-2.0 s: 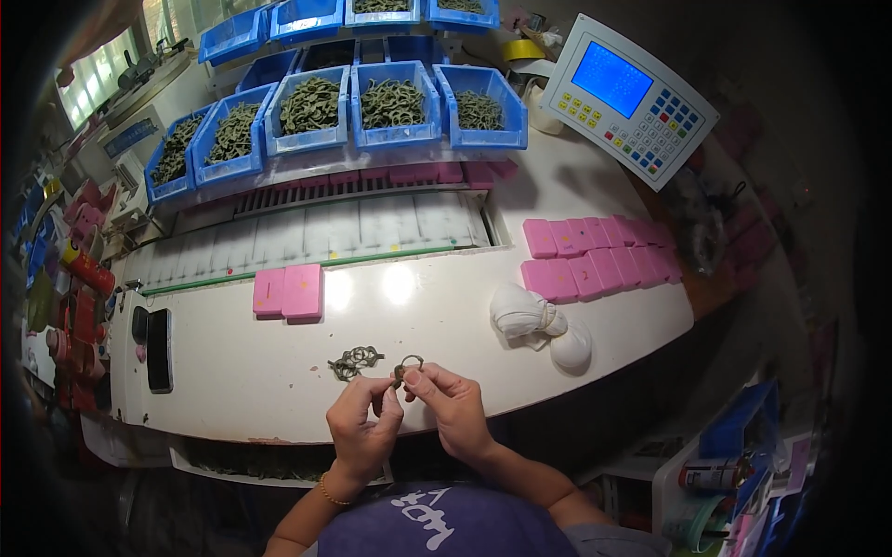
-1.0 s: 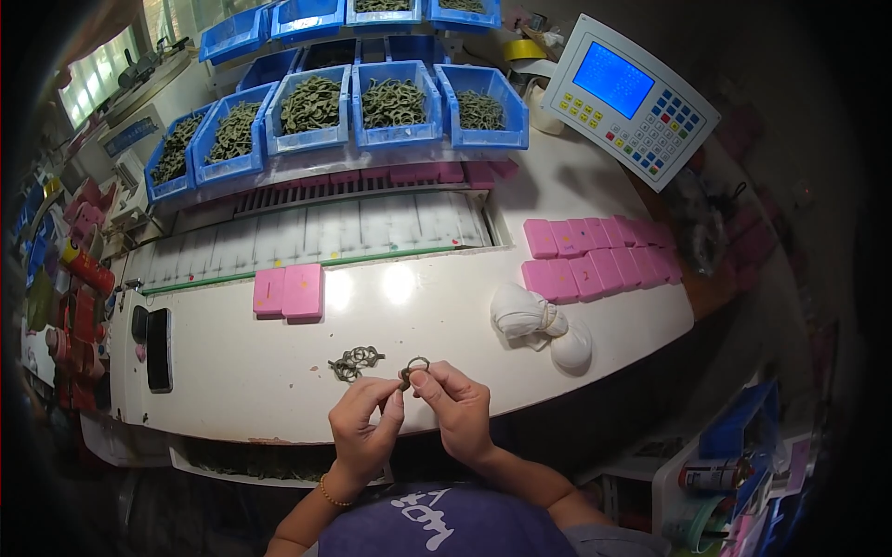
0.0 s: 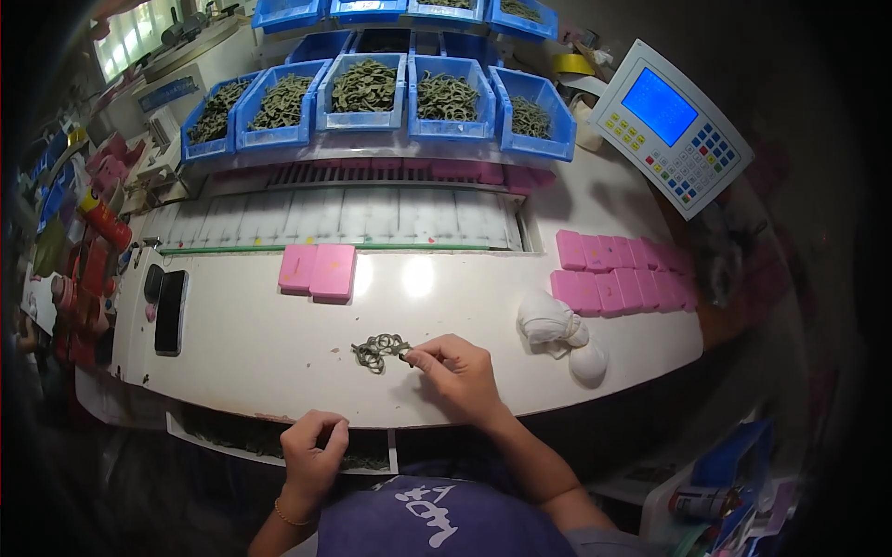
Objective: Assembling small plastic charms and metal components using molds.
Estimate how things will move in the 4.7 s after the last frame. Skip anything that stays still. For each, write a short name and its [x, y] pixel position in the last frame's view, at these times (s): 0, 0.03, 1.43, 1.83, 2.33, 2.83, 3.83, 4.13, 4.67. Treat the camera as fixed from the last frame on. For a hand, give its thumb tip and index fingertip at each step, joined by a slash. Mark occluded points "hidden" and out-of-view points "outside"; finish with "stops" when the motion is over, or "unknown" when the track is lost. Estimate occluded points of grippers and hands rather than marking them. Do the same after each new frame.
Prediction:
bunch of olive green wax rings: [378, 351] [378, 351] hidden [362, 385] hidden hidden hidden hidden hidden
white cloth powder pouch: [560, 333] [560, 333] [560, 333] [560, 333] [560, 333] [560, 333] [572, 347] [567, 316] [683, 284]
pink rubber mold: [333, 270] [333, 270] [333, 270] [333, 270] [333, 270] [333, 270] [427, 364] [446, 363] [446, 369]
pink rubber mold: [297, 267] [297, 267] [297, 267] [297, 267] [297, 267] [297, 267] [396, 347] [415, 355] [409, 359]
left hand: [341, 424]/[343, 426] [339, 424]/[341, 425] [368, 434]/[387, 429] [350, 349]/[362, 356] [443, 57]/[444, 68] [286, 230]/[283, 222] [411, 376]/[407, 333] [418, 362]/[419, 329] [556, 317]/[570, 296]
right hand: [413, 360]/[413, 357] [414, 356]/[413, 356] [365, 475]/[347, 460] [462, 341]/[456, 321] [454, 349]/[448, 339] [458, 349]/[451, 337] [522, 333]/[540, 294] [578, 332]/[591, 305] [672, 293]/[687, 277]

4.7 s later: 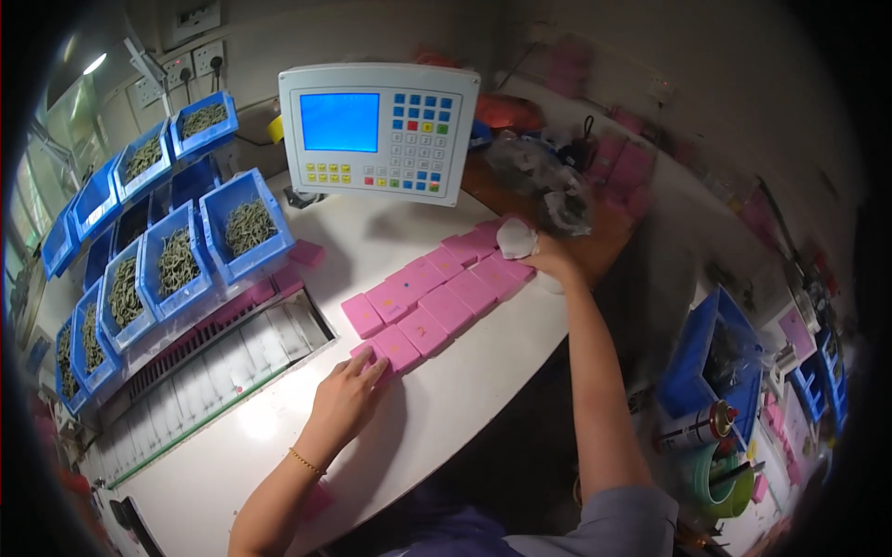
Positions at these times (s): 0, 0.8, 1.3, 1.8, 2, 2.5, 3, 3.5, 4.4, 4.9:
white cloth powder pouch: [521, 244] [273, 415] [328, 384] [353, 391] stops
pink rubber mold: [316, 500] [316, 500] [316, 500] [275, 467] [283, 507] [286, 517] [294, 513] [295, 525] [265, 508] [258, 517]
pink rubber mold: [281, 498] [282, 504] [282, 504] [245, 476] stops
row of pink rubber molds: [443, 313] [213, 452] [194, 455] stops
pink rubber mold: hidden [289, 400] [256, 412] stops
left hand: [383, 387]/[382, 360] [197, 497]/[167, 487] [214, 522]/[177, 501] [266, 497]/[249, 471] [272, 528]/[270, 499] [322, 527]/[278, 497] [313, 537]/[279, 498] [324, 532]/[284, 502] [257, 519]/[257, 508] [258, 518]/[249, 498]
right hand: [515, 261]/[523, 232] [304, 420]/[303, 397] [345, 407]/[341, 359] [302, 501]/[259, 437] [314, 532]/[258, 473] [309, 546]/[279, 488] [301, 530]/[286, 490] [297, 547]/[274, 501] [273, 514]/[272, 506] [275, 521]/[252, 500]

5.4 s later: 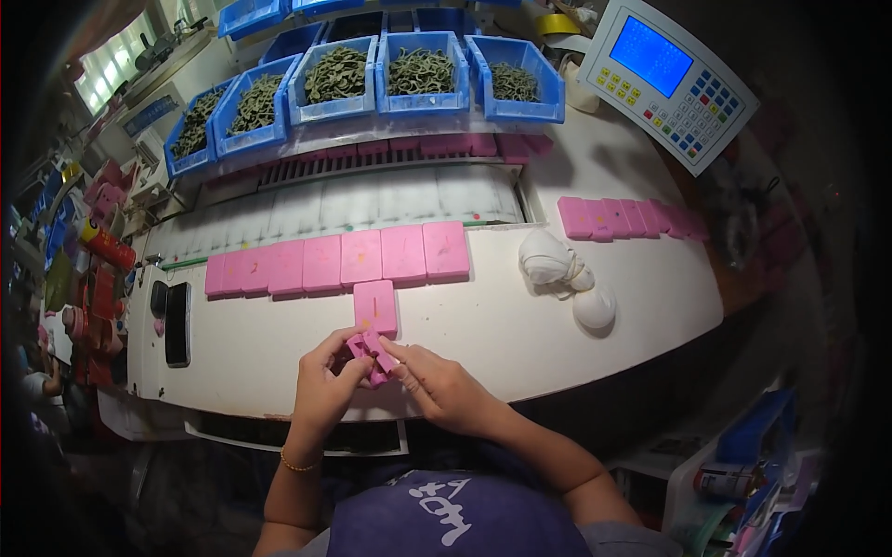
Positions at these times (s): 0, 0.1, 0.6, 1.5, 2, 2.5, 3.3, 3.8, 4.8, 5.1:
pink rubber mold: [372, 356] [373, 355] [380, 353] [401, 360] [408, 365] [389, 384] [437, 377] [418, 371] [379, 375] [385, 379]
olive green T-shaped wax casting: hidden hidden hidden hidden [435, 367] hidden hidden [429, 383] [475, 324] [475, 324]
left hand: [367, 358]/[370, 334] [367, 358]/[371, 334] [374, 355]/[368, 331] [387, 356]/[371, 361] [361, 360]/[357, 374] [376, 390]/[364, 366] [437, 405]/[428, 391] [419, 394]/[421, 374] [325, 329]/[403, 335] [314, 344]/[426, 364]
right hand: [398, 374]/[382, 336] [395, 375]/[382, 338] [392, 363]/[385, 319] [409, 337]/[392, 310] [436, 340]/[439, 325] [398, 426]/[398, 368] [439, 331]/[424, 355] [442, 383]/[441, 365] [406, 429]/[401, 419] [415, 417]/[423, 416]

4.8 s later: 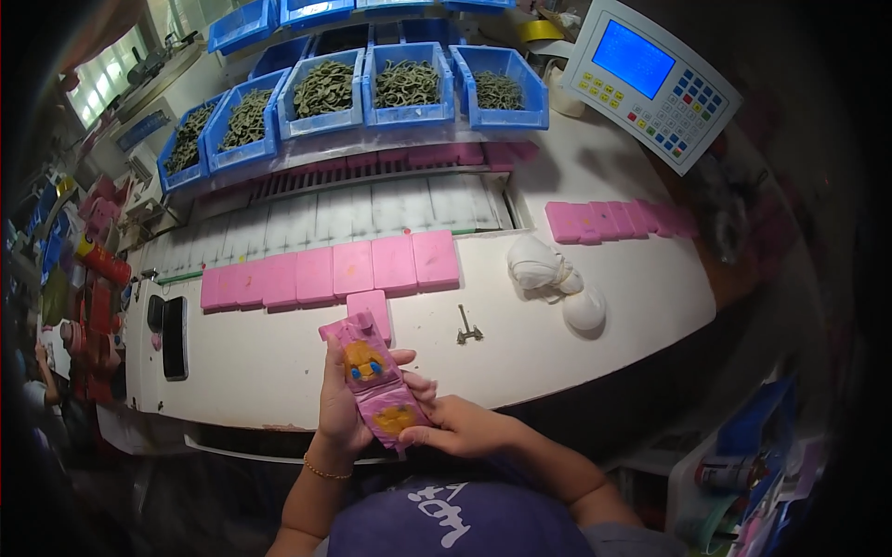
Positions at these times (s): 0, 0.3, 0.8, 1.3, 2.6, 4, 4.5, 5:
white cloth powder pouch: [555, 281] [555, 281] [534, 265] [511, 316] [426, 383] [547, 314] stops
pink rubber mold: [374, 383] [375, 388] [385, 383] [392, 367] [356, 357] [281, 372] [263, 298] [239, 224]
left hand: [319, 340]/[395, 343] [308, 354]/[418, 371] [349, 333]/[409, 353] [343, 311]/[408, 340] [329, 313]/[391, 316] [287, 354]/[279, 334] [271, 310]/[246, 286] [245, 236]/[220, 219]
right hand: [402, 436]/[397, 426] [411, 423]/[419, 422] [548, 286]/[541, 241] [507, 336]/[479, 310] [462, 422]/[431, 390] [603, 426]/[606, 411] unknown

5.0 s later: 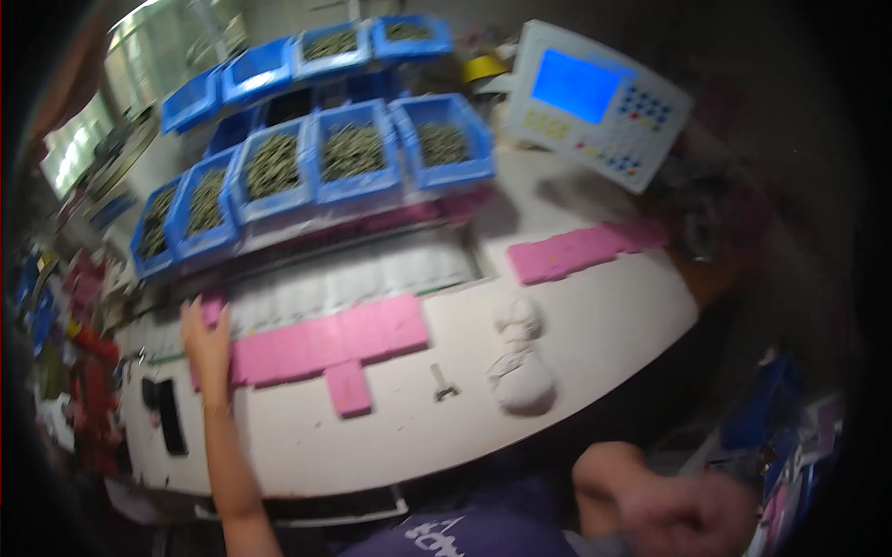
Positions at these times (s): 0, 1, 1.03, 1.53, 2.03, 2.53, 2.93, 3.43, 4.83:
pink rubber mold: [212, 311] [165, 325] [165, 325] [165, 325] [165, 325] [165, 325] [165, 325] hidden hidden
pink rubber mold: [348, 389] [348, 389] [348, 389] [348, 389] [344, 392] [341, 431] [341, 456] [365, 439] [382, 431]
left hand: [220, 316]/[195, 300] [279, 439]/[261, 421] [280, 437]/[263, 419] [278, 438]/[265, 423] [293, 439]/[302, 434] [309, 451]/[319, 429] [363, 477]/[354, 445] [390, 461]/[346, 434] [367, 435]/[357, 408]
right hand: outside [612, 149]/[642, 140] [616, 149]/[644, 142] [624, 142]/[659, 148] [344, 420]/[332, 370] [347, 459]/[324, 408] [366, 497]/[336, 446] [389, 419]/[371, 424] [404, 433]/[395, 423]

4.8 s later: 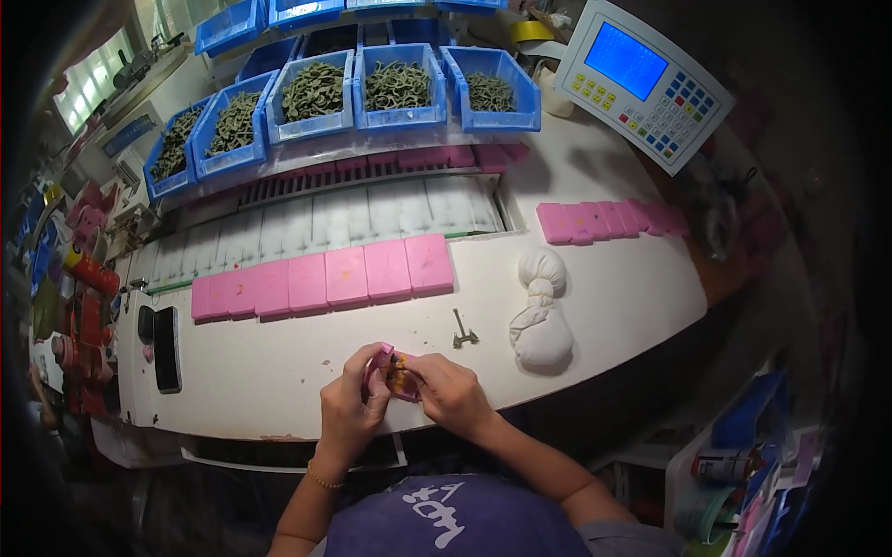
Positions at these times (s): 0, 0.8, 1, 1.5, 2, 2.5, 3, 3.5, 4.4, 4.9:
white cloth powder pouch: [539, 317] [539, 317] [533, 299] [386, 364] [486, 334] [537, 311] stops
pink rubber mold: [394, 373] [342, 379] [333, 385] [367, 378] [349, 355] [398, 379] [335, 381] [231, 228] [199, 239] [199, 239]
pink rubber mold: [429, 263] [429, 263] [429, 263] [429, 263] [429, 263] [429, 263] [429, 264] [442, 301] [391, 380] [375, 383]
olive green T-shaped wax casting: [401, 369] [405, 316] stops
left hand: [379, 375]/[374, 345] [268, 366]/[367, 345] [282, 360]/[369, 350] [325, 331]/[384, 342] [312, 326]/[372, 340] [399, 384]/[396, 370] [351, 388]/[325, 353] [248, 229]/[230, 217] [411, 401]/[384, 356] [371, 402]/[341, 365]
right hand: [416, 378]/[410, 366] [389, 403]/[392, 379] [484, 341]/[494, 320] [435, 413]/[399, 383] [495, 388]/[475, 346] [410, 390]/[412, 369] [434, 291]/[437, 231] [442, 338]/[458, 257] [408, 376]/[384, 356] [408, 371]/[399, 348]

